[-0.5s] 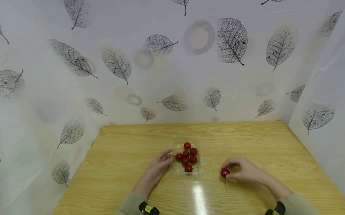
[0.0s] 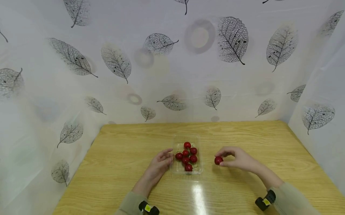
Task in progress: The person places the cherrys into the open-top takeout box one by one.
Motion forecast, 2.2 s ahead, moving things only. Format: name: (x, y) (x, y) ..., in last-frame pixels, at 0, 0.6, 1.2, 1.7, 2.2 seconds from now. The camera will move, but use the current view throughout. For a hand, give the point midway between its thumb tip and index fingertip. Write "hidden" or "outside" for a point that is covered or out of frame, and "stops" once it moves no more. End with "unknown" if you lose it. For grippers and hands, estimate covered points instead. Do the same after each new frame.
dark red cherry: (218, 160) (204, 149) (194, 143) (187, 143) (184, 145)
right hand: (217, 161) (204, 150) (192, 143) (186, 144) (183, 146)

